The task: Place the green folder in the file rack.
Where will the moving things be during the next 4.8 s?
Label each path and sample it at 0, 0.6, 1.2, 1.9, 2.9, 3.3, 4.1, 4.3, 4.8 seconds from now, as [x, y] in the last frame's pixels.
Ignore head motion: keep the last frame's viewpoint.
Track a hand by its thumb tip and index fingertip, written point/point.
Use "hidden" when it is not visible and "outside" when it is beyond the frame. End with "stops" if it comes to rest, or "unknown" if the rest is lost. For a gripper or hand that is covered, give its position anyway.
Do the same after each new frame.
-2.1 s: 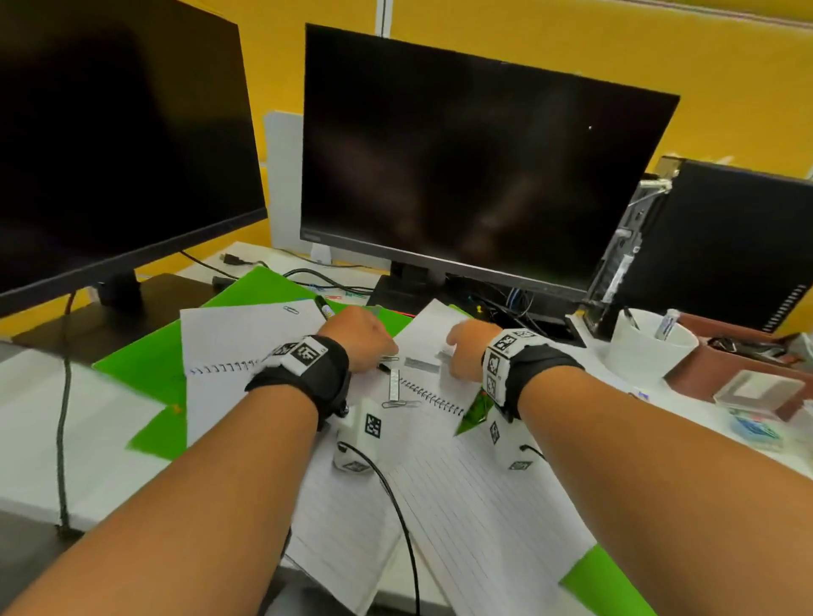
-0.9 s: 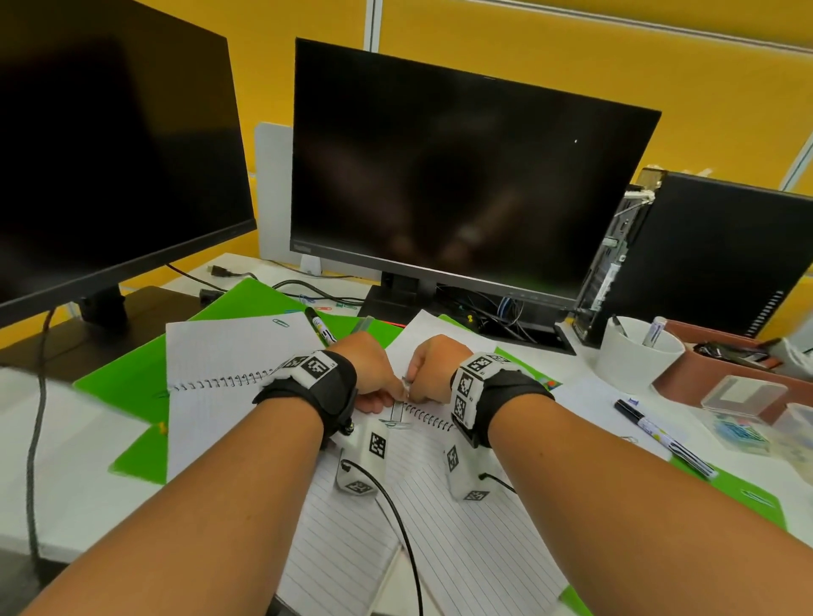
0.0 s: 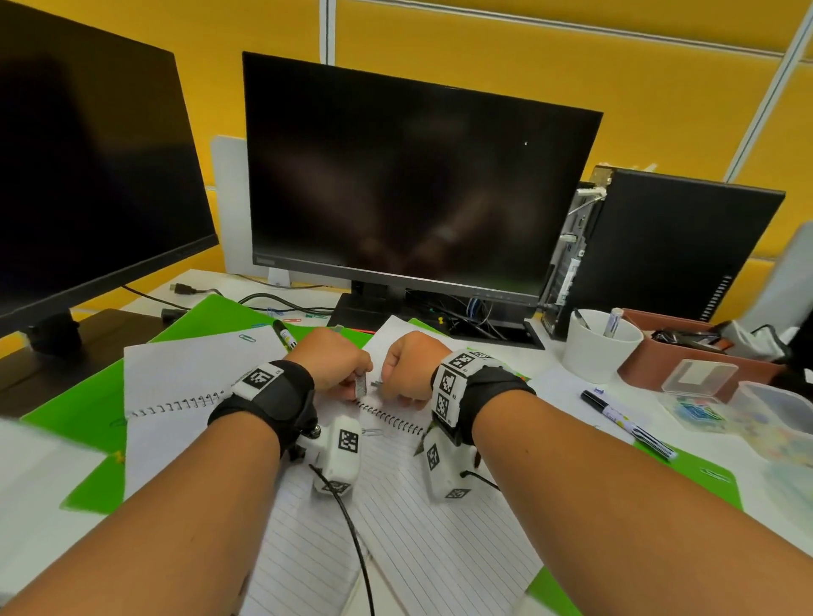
small gray strip: [361, 385] [536, 310] [602, 305] hidden hidden hidden hidden hidden hidden
small gray strip: [377, 385] [557, 318] [631, 319] hidden hidden hidden hidden hidden hidden
black-capped white marker: [624, 423] [624, 423] [624, 423] [624, 423] [613, 365] [658, 311] [627, 329] hidden hidden
clear pen with black tip: hidden [477, 430] [477, 430] [477, 430] [481, 404] [537, 334] [616, 324] [604, 324] hidden
left hand: [366, 366]/[363, 375] [526, 288]/[536, 293] [595, 283]/[609, 290] [562, 340]/[557, 338] [499, 384]/[479, 390] [544, 297]/[539, 303] [627, 300]/[610, 307] [610, 303]/[598, 313] [561, 283]/[563, 294]
right hand: [387, 392]/[386, 384] [565, 317]/[558, 319] [626, 301]/[633, 309] [642, 362]/[642, 370] [647, 362]/[650, 363] [678, 291]/[677, 285] [633, 321]/[627, 314] [616, 319]/[622, 319] [613, 289]/[614, 296]

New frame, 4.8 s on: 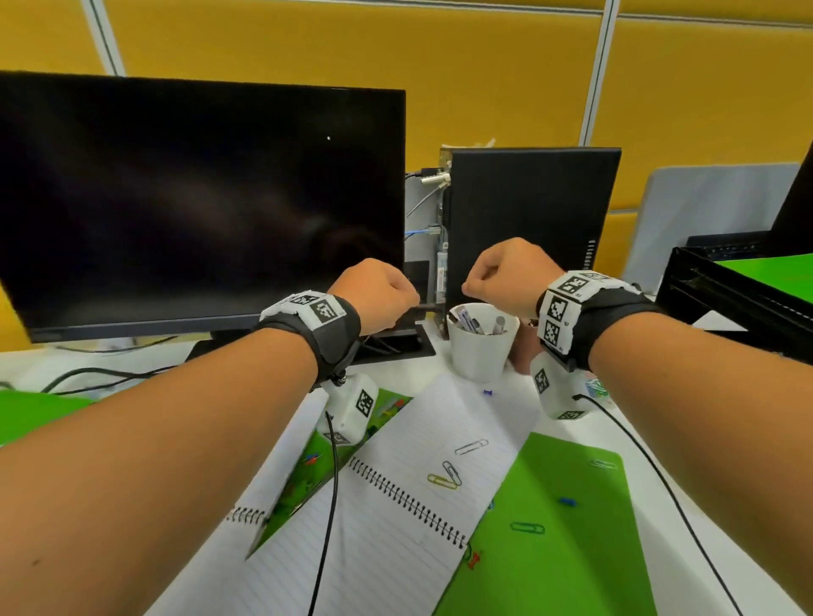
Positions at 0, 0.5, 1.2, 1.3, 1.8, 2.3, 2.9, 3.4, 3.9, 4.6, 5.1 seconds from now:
clear ballpoint pen: [309, 498] [309, 498] [363, 386] [370, 364] [513, 249] [496, 322] hidden hidden hidden hidden hidden
black-capped white marker: [105, 428] [105, 428] [105, 428] [105, 428] [105, 428] [105, 428] hidden hidden [121, 444] [133, 425] [326, 295]
slim translucent pen: hidden hidden hidden hidden hidden hidden hidden [129, 479] [129, 479] [175, 446] [379, 287]
left hand: [411, 290]/[417, 301] [316, 400]/[302, 410] [349, 407]/[330, 418] [357, 379]/[353, 392] [474, 268]/[473, 252] [436, 307]/[443, 299] [194, 367]/[194, 377] [90, 452]/[132, 436] [99, 450]/[135, 442] [130, 430]/[147, 425] [340, 265]/[329, 275]
right hand: [468, 284]/[471, 292] [380, 426]/[364, 425] [363, 398]/[358, 389] [381, 361]/[375, 353] [532, 228]/[525, 221] [500, 302]/[508, 288] [244, 366]/[246, 374] [145, 469]/[172, 458] [194, 447]/[207, 444] [226, 435]/[243, 436] [404, 244]/[400, 258]

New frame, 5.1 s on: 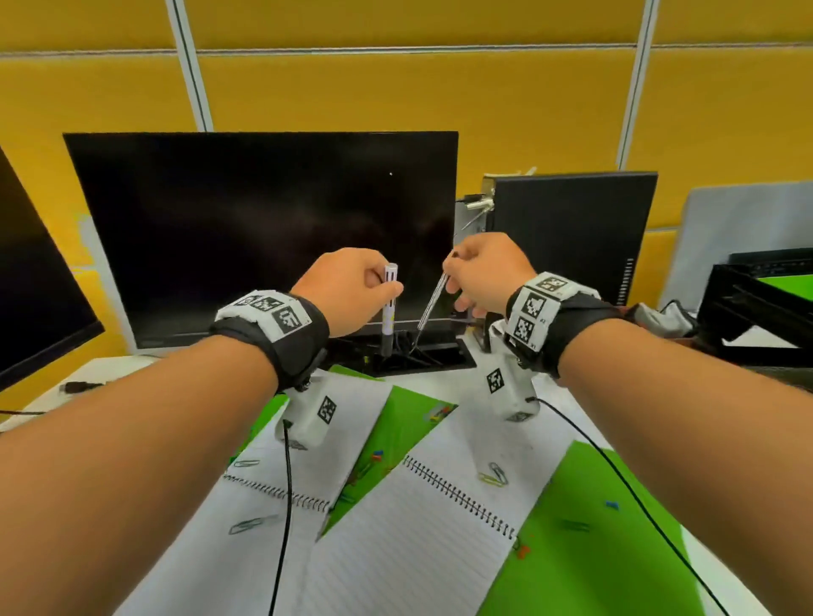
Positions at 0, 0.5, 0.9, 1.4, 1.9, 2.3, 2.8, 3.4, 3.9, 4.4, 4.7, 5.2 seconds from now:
black-capped white marker: [389, 309] [521, 292] [522, 325] [512, 334] hidden hidden hidden hidden hidden hidden hidden hidden
slim translucent pen: [432, 302] [554, 320] [541, 331] [519, 317] stops
bunch of paper clips: [252, 523] [252, 523] [252, 523] [252, 523] [252, 523] [252, 523] [240, 538] [237, 541] [252, 503] [262, 477] [259, 458] [184, 422]
teal paper clip: [245, 464] [245, 464] [245, 464] [245, 464] [245, 464] [245, 464] [240, 478] [244, 475] [247, 472] [235, 473] [218, 456] [186, 424]
left hand: [400, 283]/[390, 292] [521, 272]/[512, 284] [525, 295]/[512, 316] [517, 310]/[506, 285] [336, 355]/[345, 361] [215, 415]/[220, 426] [248, 460]/[249, 463] [250, 475]/[246, 471] [248, 470]/[250, 465] [236, 470]/[230, 465] [228, 460]/[223, 460] [187, 412]/[193, 409]
right hand: [454, 264]/[450, 276] [562, 289]/[561, 297] [543, 309]/[547, 318] [547, 288]/[542, 295] [379, 380]/[382, 376] [266, 506]/[259, 490] [257, 517]/[246, 527] [245, 553]/[258, 529] [268, 508]/[261, 505] [279, 476]/[275, 474] [278, 457]/[274, 457] [195, 432]/[196, 427]

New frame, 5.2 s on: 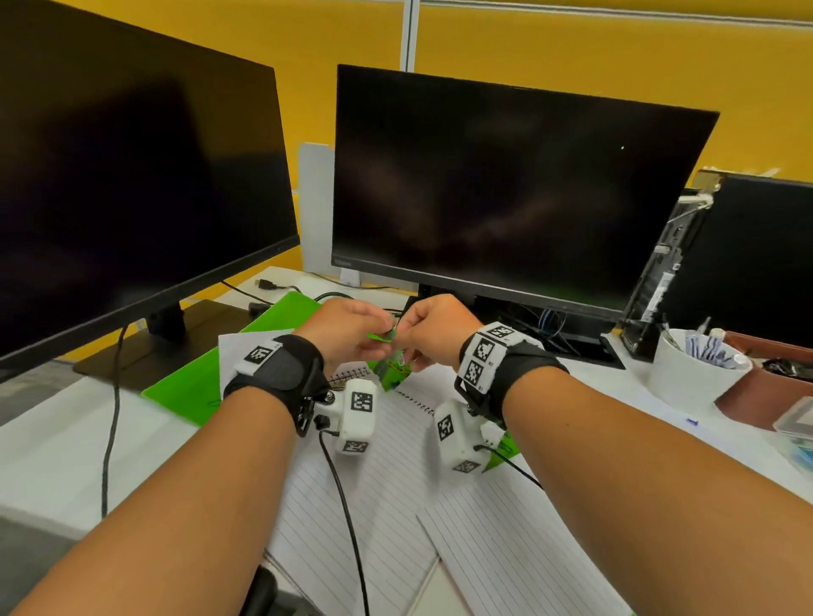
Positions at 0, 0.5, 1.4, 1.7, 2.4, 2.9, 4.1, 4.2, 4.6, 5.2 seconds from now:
bunch of paper clips: [393, 334] [349, 354] hidden hidden [434, 337] [713, 366] outside hidden hidden hidden
teal paper clip: [385, 337] [346, 349] [302, 341] [304, 341] [442, 326] [725, 358] hidden hidden hidden hidden
left hand: [388, 327]/[392, 326] [350, 346]/[355, 329] [300, 351]/[309, 338] [300, 356]/[312, 341] [436, 334]/[440, 317] [700, 375]/[704, 362] [763, 421]/[769, 427] [753, 420]/[757, 425] [658, 443]/[643, 441] [664, 489]/[654, 474]
right hand: [396, 345]/[398, 341] [354, 347]/[354, 345] [344, 378]/[347, 373] [331, 383]/[341, 379] [443, 337]/[445, 334] [717, 376]/[707, 370] unknown

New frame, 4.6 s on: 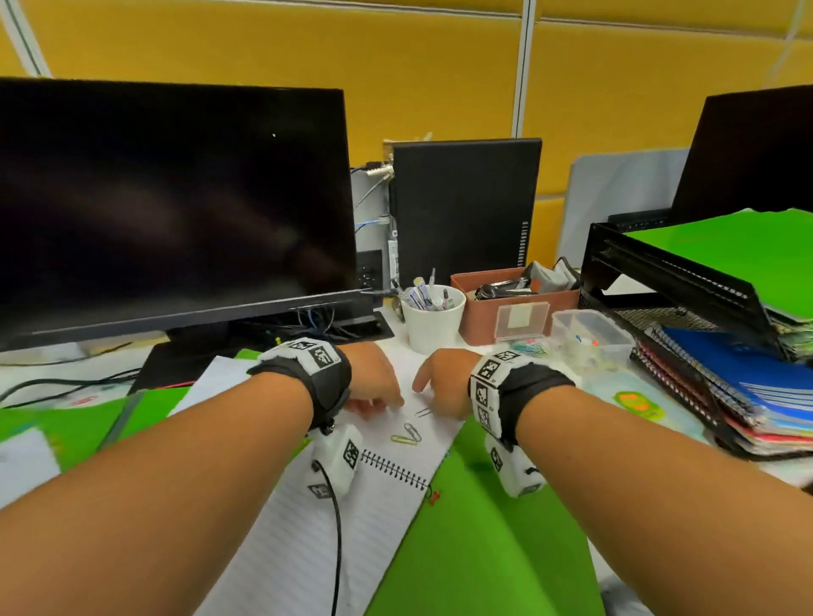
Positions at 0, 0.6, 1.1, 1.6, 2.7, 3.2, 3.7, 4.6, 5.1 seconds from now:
green and yellow paper clips: [408, 436] [417, 434] [485, 463] [485, 473] [510, 379] hidden hidden hidden hidden
dark green paper clip: [480, 467] [480, 467] [480, 467] [490, 467] [510, 375] hidden hidden hidden hidden
silver paper clip: [424, 411] [424, 411] [424, 411] [424, 411] [424, 411] [424, 411] [424, 411] [470, 408] hidden
left hand: [402, 402]/[395, 405] [413, 442]/[408, 431] [490, 459]/[484, 449] [484, 474]/[476, 458] [503, 392]/[495, 390] [516, 331]/[515, 334] [470, 358]/[484, 363] [456, 372]/[459, 370] [429, 363]/[425, 359]
right hand: [434, 398]/[416, 387] [439, 408]/[443, 408] [512, 456]/[521, 435] [515, 450]/[519, 441] [591, 308]/[597, 316] [592, 321]/[589, 321] [512, 370]/[504, 365] [486, 410]/[484, 409] [528, 320]/[526, 325]

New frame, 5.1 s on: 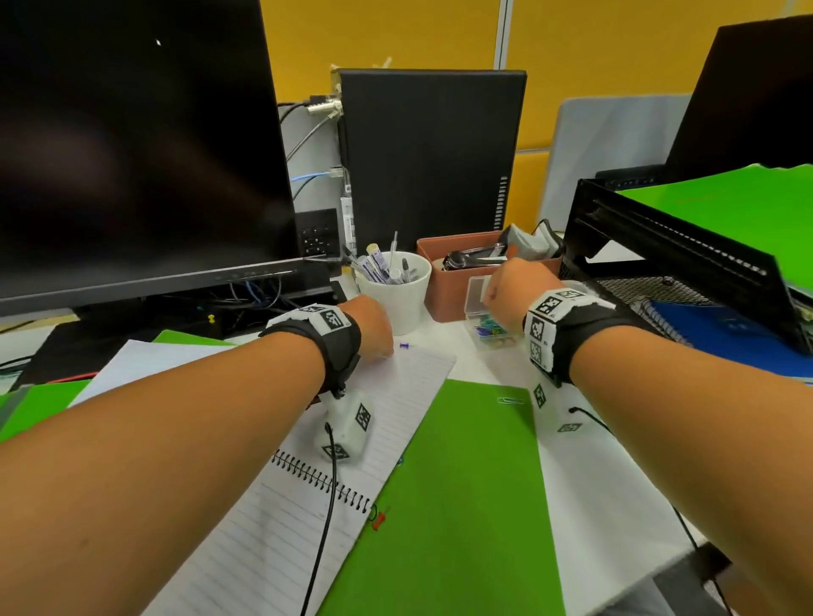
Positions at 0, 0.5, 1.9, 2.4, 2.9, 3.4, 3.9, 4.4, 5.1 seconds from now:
open spiral notebook: [315, 479] [315, 479] [315, 479] [315, 479] [315, 479] [315, 479] [315, 479] [316, 463] [269, 435]
purple-blue push pin: [404, 345] [408, 352] [479, 322] hidden hidden hidden hidden hidden hidden
left hand: [386, 346]/[384, 339] [407, 353]/[398, 345] [462, 321]/[466, 328] [527, 286]/[538, 293] [555, 293]/[561, 286] [483, 314]/[490, 321] [262, 391]/[238, 395] [285, 403]/[251, 409] [208, 363]/[210, 360]
right hand: [502, 294]/[499, 300] [434, 429]/[439, 422] [486, 377]/[489, 381] [576, 290]/[584, 289] [589, 284]/[599, 288] [523, 298]/[527, 297] [348, 480]/[362, 460] [360, 480]/[376, 461] [378, 365]/[389, 339]

